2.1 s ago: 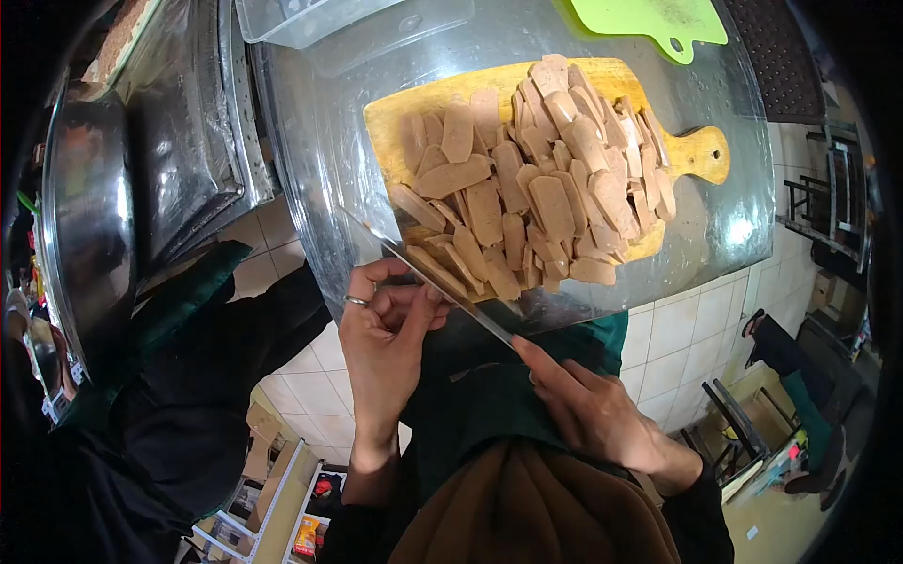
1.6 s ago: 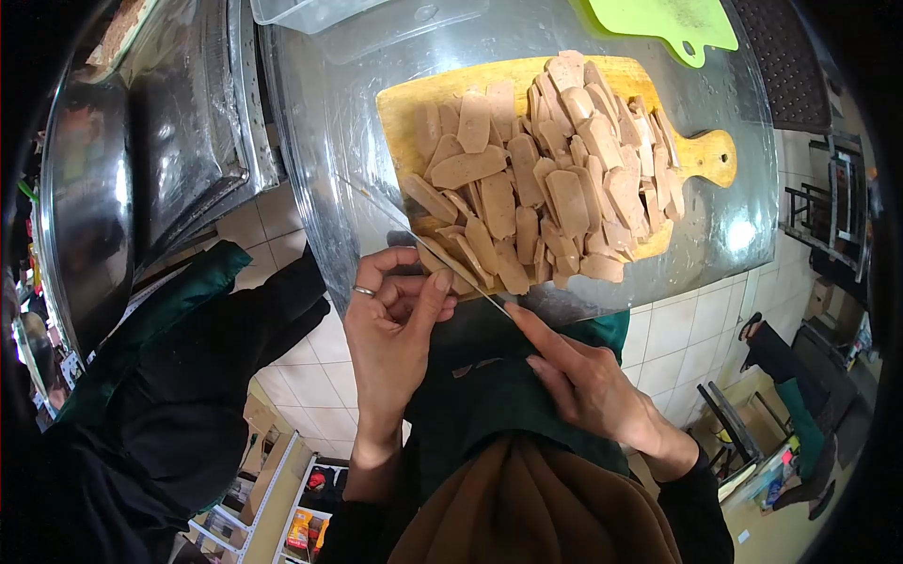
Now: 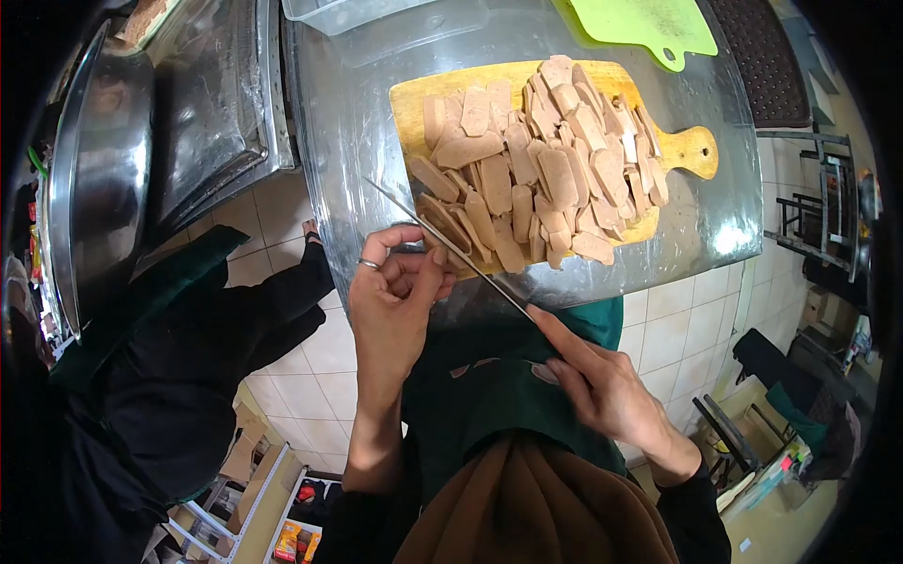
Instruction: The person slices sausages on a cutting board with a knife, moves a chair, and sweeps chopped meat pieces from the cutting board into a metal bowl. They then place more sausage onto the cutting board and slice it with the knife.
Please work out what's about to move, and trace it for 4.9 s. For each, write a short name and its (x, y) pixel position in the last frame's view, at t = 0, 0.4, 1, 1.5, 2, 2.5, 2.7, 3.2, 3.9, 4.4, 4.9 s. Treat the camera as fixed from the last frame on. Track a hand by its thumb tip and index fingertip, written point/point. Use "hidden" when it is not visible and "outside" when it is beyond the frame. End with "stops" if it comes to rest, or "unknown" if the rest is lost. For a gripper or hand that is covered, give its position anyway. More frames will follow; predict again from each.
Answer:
large black-handled kitchen knife: (480, 274) (455, 252) (443, 242) (443, 233) (467, 227) (577, 182) (667, 164) (683, 163) (722, 217) (577, 278) (473, 273)
short sausage piece: (444, 251) (443, 250) (443, 247) (442, 245) (446, 246) (446, 238) (442, 235) (458, 235) (458, 235) (458, 235) hidden
short sausage piece: hidden hidden hidden hidden hidden hidden hidden hidden outside outside (401, 239)
left hand: (435, 249)/(423, 236) (436, 252)/(421, 235) (436, 251)/(422, 237) (437, 251)/(426, 238) (439, 249)/(427, 236) (448, 244)/(436, 225) (452, 244)/(433, 225) (354, 85)/(342, 59) outside outside (416, 248)/(396, 215)
right hand: (553, 366)/(539, 306) (534, 352)/(519, 289) (524, 341)/(503, 282) (511, 328)/(496, 261) (529, 303)/(509, 244) (626, 309)/(627, 230) (681, 295)/(695, 221) (687, 291)/(704, 222) (704, 318)/(725, 265) (608, 391)/(625, 327) (523, 373)/(524, 301)

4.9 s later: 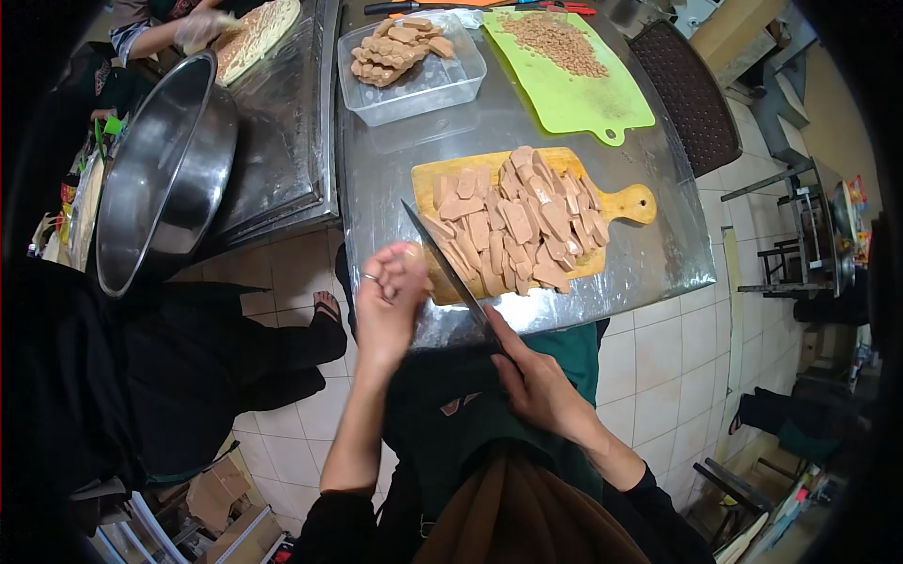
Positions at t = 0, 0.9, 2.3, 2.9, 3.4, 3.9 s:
large black-handled kitchen knife: (460, 286) (471, 277) (466, 308) (469, 303) (465, 302) (464, 290)
short sausage piece: (413, 262) (446, 278) stops
left hand: (423, 267)/(411, 248) (445, 276)/(431, 267) stops
right hand: (498, 366)/(496, 306) (512, 359)/(507, 300) (528, 385)/(509, 333) (520, 374)/(509, 317) (523, 373)/(508, 327) (520, 369)/(508, 311)

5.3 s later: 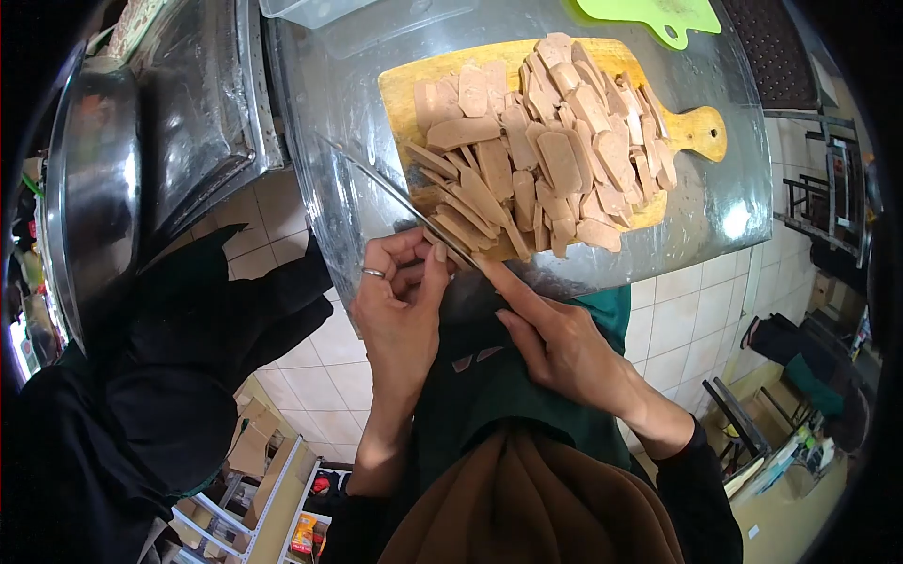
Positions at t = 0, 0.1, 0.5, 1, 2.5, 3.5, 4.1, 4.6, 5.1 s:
large black-handled kitchen knife: (430, 227) (432, 226) (428, 225) (456, 238) (616, 171) (707, 165) (760, 193) (724, 81) (742, 145)
short sausage piece: hidden hidden hidden hidden hidden outside outside (405, 261) (369, 234)
left hand: (437, 248)/(424, 237) (438, 250)/(423, 237) (459, 266)/(424, 229) (459, 263)/(423, 222) (401, 234)/(389, 207) outside outside (394, 260)/(402, 245) (356, 226)/(358, 224)
right hand: (509, 321)/(489, 255) (509, 320)/(496, 252) (510, 317)/(491, 247) (530, 322)/(512, 262) (657, 308)/(656, 226) (709, 292)/(719, 223) (744, 266)/(739, 236) (734, 156)/(730, 134) (737, 219)/(738, 188)

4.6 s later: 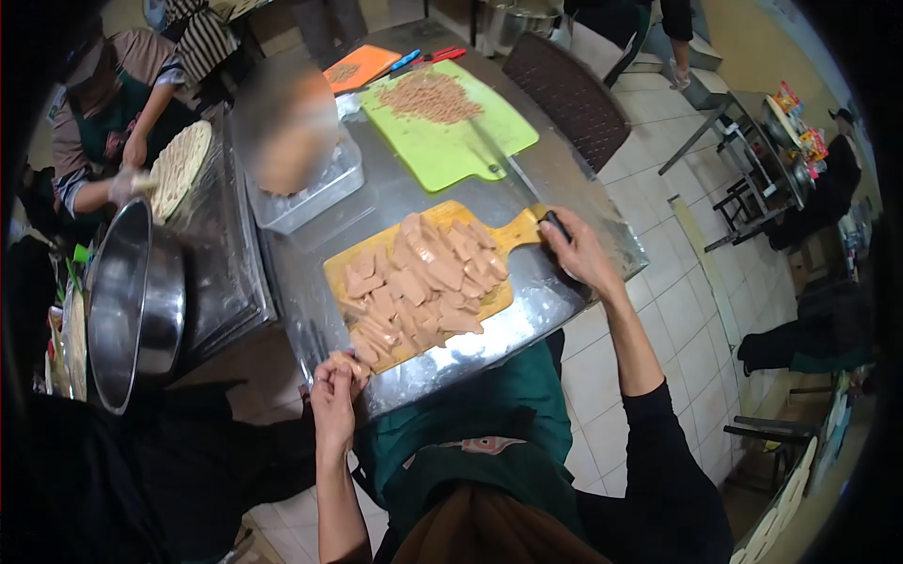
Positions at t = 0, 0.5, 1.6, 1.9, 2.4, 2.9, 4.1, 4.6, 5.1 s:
large black-handled kitchen knife: (521, 182) (543, 216) (592, 259) (594, 289) (582, 274) (530, 352) (392, 195) (400, 216) (461, 253)
wooden paddle cutting board: (419, 285) (423, 294) (439, 288) (434, 294) (427, 297) (412, 301) (417, 296) (393, 311) (410, 313)
short sausage piece: (348, 365) (329, 356) (320, 335) (318, 330) (314, 334) (303, 264) (429, 434) (355, 448) (296, 408)
left hand: (340, 363)/(346, 358) (320, 349)/(322, 351) (332, 303)/(333, 298) (306, 324)/(308, 317) (316, 332)/(311, 332) (308, 265)/(302, 265) (426, 438)/(431, 433) (349, 446)/(352, 441) (294, 408)/(292, 405)
right hand: (547, 227)/(547, 213) (564, 266)/(562, 246) (596, 308)/(594, 288) (597, 328)/(592, 312) (588, 319)/(580, 302) (548, 407)/(537, 389) (424, 217)/(424, 206) (439, 240)/(437, 225) (502, 287)/(496, 268)

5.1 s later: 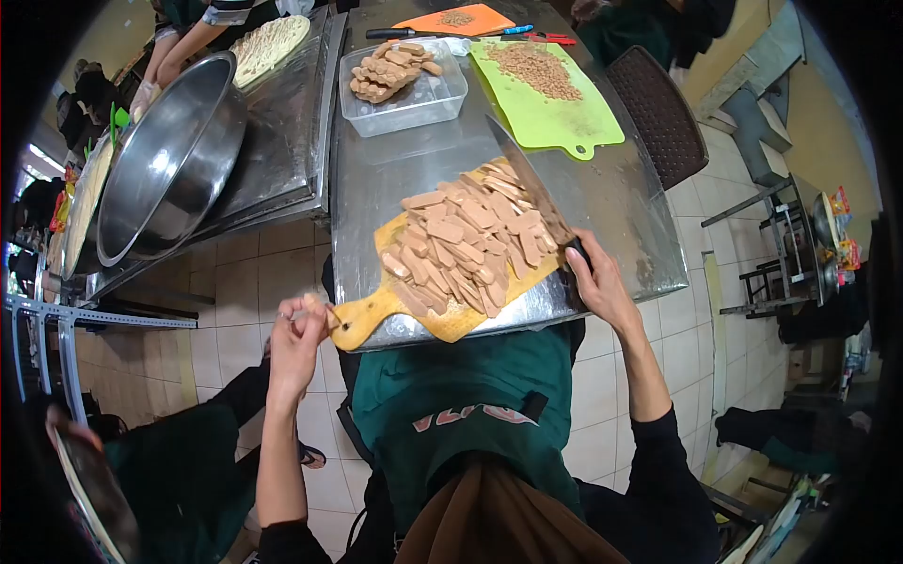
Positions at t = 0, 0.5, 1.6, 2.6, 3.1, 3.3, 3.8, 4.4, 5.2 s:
large black-handled kitchen knife: (543, 206) (592, 207) (439, 270) (447, 301) (425, 281) (432, 285) (431, 282) (435, 275) (416, 265)
wooden paddle cutting board: (468, 250) (502, 234) stops
short sausage piece: (319, 307) (361, 249) (413, 258) stops
left hand: (318, 306)/(314, 304) (363, 250)/(356, 254) (408, 257)/(397, 248) (408, 259)/(398, 253) (408, 262)/(397, 255) (410, 262)/(400, 253) (413, 258)/(403, 251) (408, 259)/(402, 251) (405, 258)/(399, 257)
right hand: (573, 250)/(569, 232) (606, 258)/(603, 243) (480, 347)/(474, 293) (502, 374)/(483, 315) (483, 350)/(461, 294) (487, 350)/(465, 291) (481, 347)/(467, 294) (489, 343)/(473, 287) (464, 329)/(447, 275)

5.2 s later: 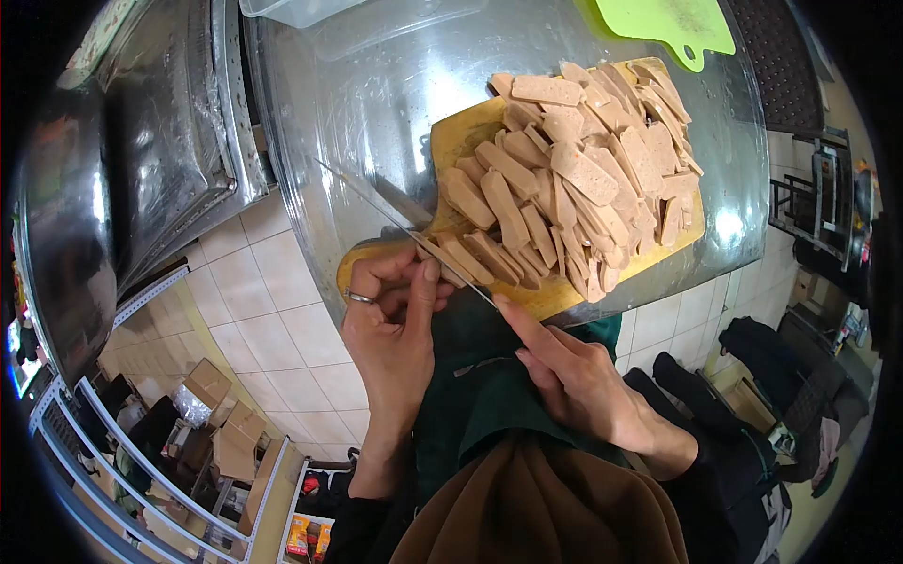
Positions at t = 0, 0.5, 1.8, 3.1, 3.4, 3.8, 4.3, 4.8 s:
large black-handled kitchen knife: (444, 262) (450, 254) (474, 289) (639, 258) (693, 246) (749, 251) (749, 245) (757, 251)
short sausage piece: (439, 268) (453, 273) (448, 274) (444, 242) (441, 256) (629, 204) (690, 102) hidden
left hand: (428, 265)/(413, 255) (435, 266)/(420, 252) (466, 295)/(428, 250) (480, 251)/(432, 225) (462, 243)/(429, 232) (665, 205)/(634, 182) (700, 133)/(679, 100) outside
right hand: (529, 365)/(506, 298) (521, 334)/(505, 269) (536, 360)/(528, 312) (662, 353)/(669, 283) (696, 344)/(706, 280) (735, 337)/(750, 283) (734, 333)/(747, 281) (743, 332)/(757, 281)

